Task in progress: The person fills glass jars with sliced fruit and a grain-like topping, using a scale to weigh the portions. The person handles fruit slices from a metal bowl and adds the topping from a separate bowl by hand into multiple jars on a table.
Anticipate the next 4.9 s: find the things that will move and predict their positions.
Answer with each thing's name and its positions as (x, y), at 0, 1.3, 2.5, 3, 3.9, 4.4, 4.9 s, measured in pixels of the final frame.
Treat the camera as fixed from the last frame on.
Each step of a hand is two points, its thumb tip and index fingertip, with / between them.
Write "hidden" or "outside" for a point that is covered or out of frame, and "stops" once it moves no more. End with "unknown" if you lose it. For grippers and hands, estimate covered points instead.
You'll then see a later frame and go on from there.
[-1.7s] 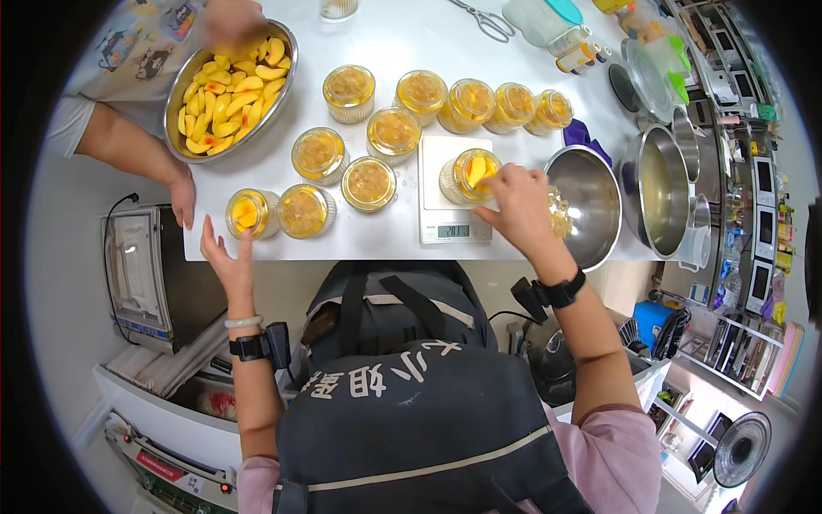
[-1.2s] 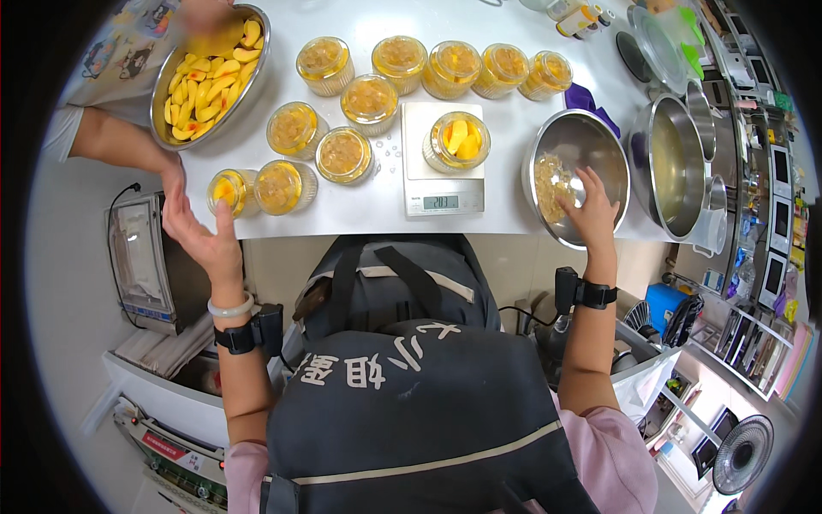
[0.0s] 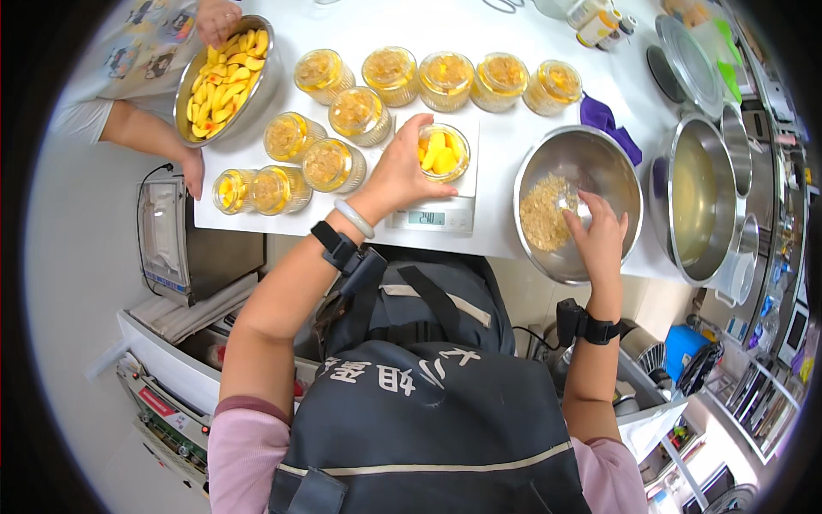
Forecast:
glass jar of peach slices: (439, 153) (195, 221) (317, 174) (443, 183) (435, 160) (433, 151) (433, 150)
yellow peach slice: hidden hidden (222, 159) (402, 168) (406, 151) (401, 142) (408, 143)
left hand: (455, 192)/(429, 119) (215, 244)/(180, 197) (334, 208)/(297, 131) (443, 220)/(437, 140) (443, 191)/(428, 125) (449, 175)/(420, 121) (451, 179)/(420, 121)
right hand: (569, 214)/(582, 196) (277, 79)/(279, 71) (305, 152)/(283, 127) (447, 190)/(445, 164) (430, 176)/(444, 161) (426, 163)/(438, 156) (439, 158)/(453, 157)

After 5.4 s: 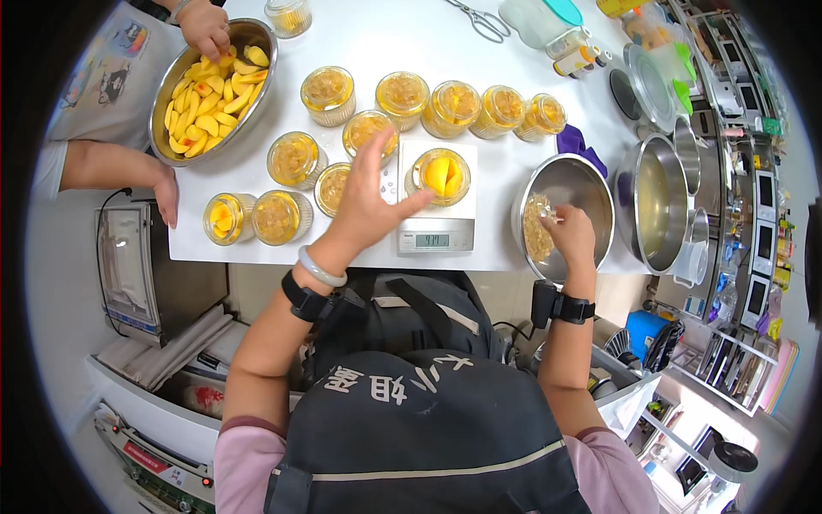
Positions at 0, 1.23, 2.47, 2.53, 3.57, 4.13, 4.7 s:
glass jar of peach slices: (439, 177) (444, 176) (198, 236) (197, 235) (196, 227) stops
glass jar of peach slices: (230, 218) (230, 218) (236, 222) (228, 223) (251, 213) (235, 224) (202, 231)
left hand: (432, 199)/(391, 130) (452, 205)/(445, 139) (213, 246)/(181, 213) (213, 247)/(182, 212) (267, 238)/(247, 191) (250, 248)/(233, 200) (223, 256)/(195, 205)
right hand: (552, 202)/(562, 196) (569, 226)/(575, 226) (251, 247)/(240, 230) (239, 243)/(232, 225) (268, 101)/(268, 92) (279, 119)/(284, 110) (253, 142)/(263, 121)

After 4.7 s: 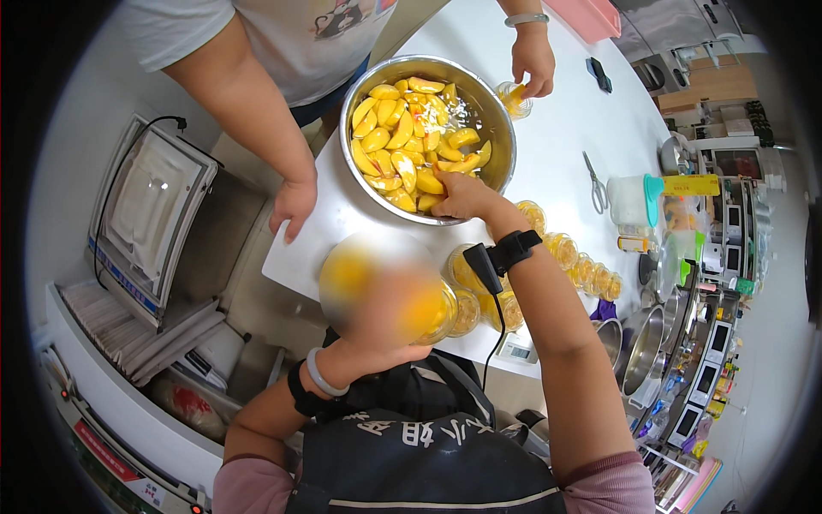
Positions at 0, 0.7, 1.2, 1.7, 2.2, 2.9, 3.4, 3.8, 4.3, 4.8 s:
glass jar of peach slices: (423, 310) (424, 320) (422, 319) (415, 319) (425, 333) (558, 363) (574, 354) (571, 354) (569, 346) (565, 328)
yellow peach slice: hidden hidden hidden hidden (488, 176) (553, 363) (568, 354) (561, 351) (551, 340) (556, 328)
left hand: (428, 339)/(431, 283) (429, 350)/(431, 288) (428, 348)/(431, 286) (428, 349)/(416, 279) (433, 361)/(424, 292) (549, 377)/(575, 333) (560, 367)/(591, 335) (555, 364)/(590, 335) (557, 357)/(586, 327) (556, 343)/(579, 305)
right hand: (432, 211)/(439, 191) (482, 165)/(476, 159) (485, 157)/(489, 159) (490, 171)/(487, 167) (495, 174)/(490, 166) (564, 374)/(571, 362) (570, 367)/(577, 361) (563, 364)/(568, 359) (553, 352)/(556, 349) (610, 359)/(608, 351)

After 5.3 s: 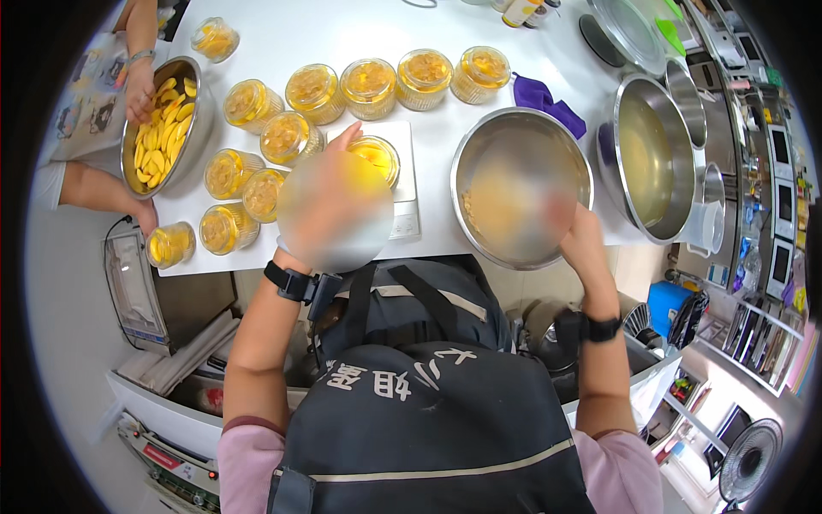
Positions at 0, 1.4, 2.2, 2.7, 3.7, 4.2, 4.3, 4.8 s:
handful of grain-like topping: hidden hidden (492, 202) (521, 190) (468, 149) (398, 149) (392, 147) (365, 165)
left hand: (382, 199)/(358, 129) (384, 257)/(412, 227) (484, 247)/(464, 248) (453, 249)/(451, 246) (274, 225)/(289, 214) (260, 240)/(276, 229) stops
right hand: (542, 218)/(552, 198) (482, 193)/(501, 159) (464, 198)/(477, 194) (520, 175)/(512, 180) (488, 113)/(487, 130) (422, 109)/(403, 131) (422, 110)/(401, 134) (497, 105)/(496, 136)

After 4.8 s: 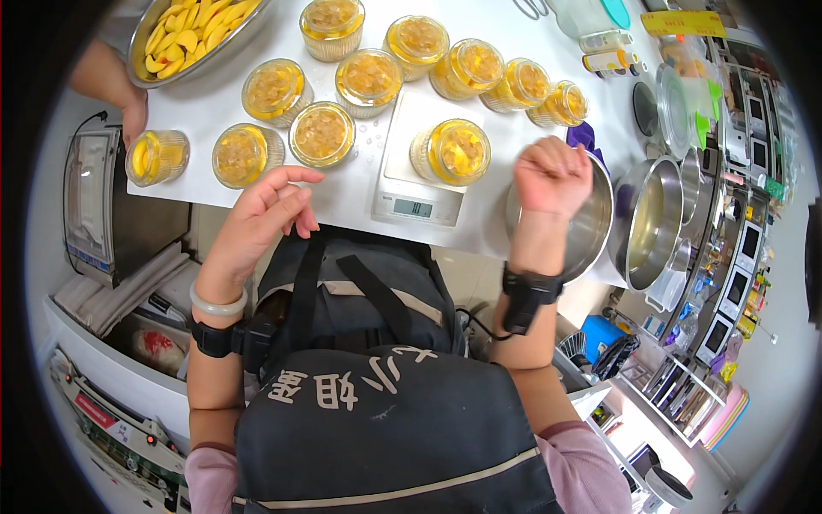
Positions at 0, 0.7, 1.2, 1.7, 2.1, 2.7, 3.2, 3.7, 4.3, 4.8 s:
handful of grain-like topping: hidden hidden (521, 218) (560, 220) (522, 150) hidden hidden (443, 140) (443, 140) hidden
pinch of grain-like topping: hidden hidden hidden hidden hidden hidden hidden hidden (527, 226) (498, 152)
left hand: (306, 192)/(322, 183) (355, 204)/(366, 191) (352, 197)/(363, 187) (354, 188)/(365, 177) (350, 185)/(362, 175) (328, 186)/(343, 177) (358, 185)/(366, 170) (400, 234)/(409, 221) (435, 214)/(435, 210) (434, 162)/(445, 137)
right hand: (586, 149)/(577, 174) (537, 207)/(548, 201) (518, 210)/(516, 205) (578, 202)/(579, 205) (556, 133)/(544, 138) (552, 130)/(534, 155) (561, 209)/(559, 209) (522, 220)/(537, 207) (524, 223)/(523, 219) (497, 150)/(492, 142)

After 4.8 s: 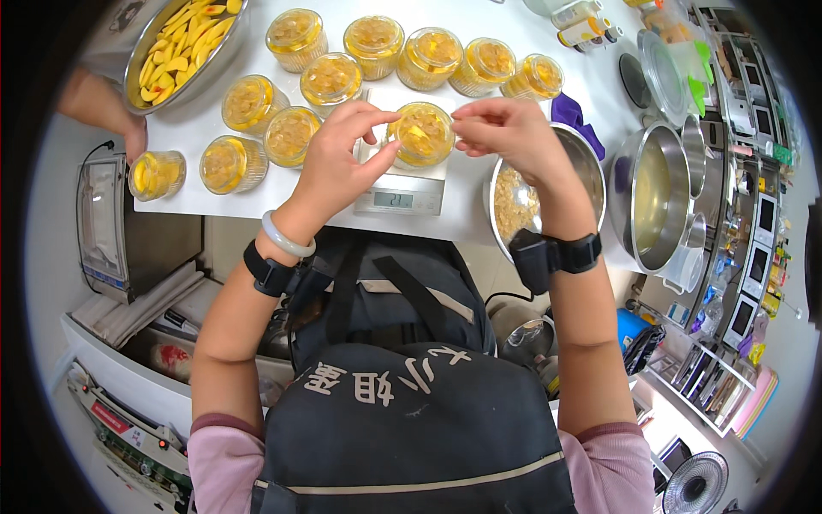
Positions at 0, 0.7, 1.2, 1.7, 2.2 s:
pinch of grain-like topping: (453, 126) (418, 130) hidden hidden hidden
left hand: (393, 146)/(400, 120) (370, 140)/(371, 113) (403, 129)/(390, 76) (434, 178)/(413, 81) (433, 166)/(422, 91)
right hand: (458, 127)/(457, 121) (509, 124)/(504, 119) (533, 203)/(539, 193) (496, 210)/(500, 194) (530, 182)/(531, 174)

